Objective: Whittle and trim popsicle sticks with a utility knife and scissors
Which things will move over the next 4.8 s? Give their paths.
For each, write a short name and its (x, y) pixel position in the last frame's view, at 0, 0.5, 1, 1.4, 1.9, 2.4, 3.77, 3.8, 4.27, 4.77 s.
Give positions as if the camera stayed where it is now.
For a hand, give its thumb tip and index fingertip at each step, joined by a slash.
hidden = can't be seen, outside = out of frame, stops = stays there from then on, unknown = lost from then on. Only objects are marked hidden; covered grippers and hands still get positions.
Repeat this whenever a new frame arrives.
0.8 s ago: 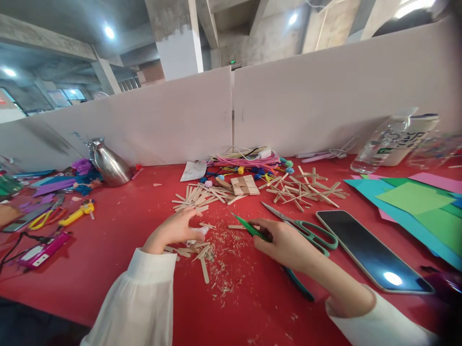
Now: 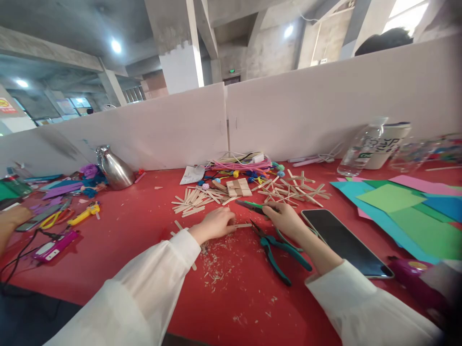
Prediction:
green utility knife: (254, 207) (240, 223) (255, 218) (261, 219) stops
green-handled scissors: (287, 225) (287, 225) (287, 225) (287, 225) (287, 225) (287, 225) (282, 223) (282, 223) (282, 224) (292, 215)
short whittled popsicle stick: (242, 226) (237, 225) (231, 225) (225, 234) (229, 229) (234, 227) (222, 211) (222, 211) (222, 212) (215, 205)
full-length popsicle stick: hidden hidden hidden hidden (199, 214) (220, 225) (223, 206) (223, 206) (222, 206) (215, 200)
full-length popsicle stick: hidden hidden hidden hidden hidden (220, 227) (234, 243) stops
left hand: (233, 230)/(232, 228) (213, 219)/(208, 223) (220, 229)/(219, 230) (200, 215)/(200, 215) (194, 218)/(193, 219) (218, 224)/(218, 220) (225, 216)/(222, 219) (225, 216)/(222, 219) (226, 216)/(223, 218) (218, 209)/(219, 214)
right hand: (263, 207)/(261, 215) (251, 225)/(243, 222) (251, 219)/(247, 208) (234, 233)/(232, 238) (239, 230)/(237, 236) (244, 228)/(250, 243) (283, 217)/(280, 216) (285, 218)/(282, 217) (288, 224)/(283, 222) (284, 210)/(282, 207)

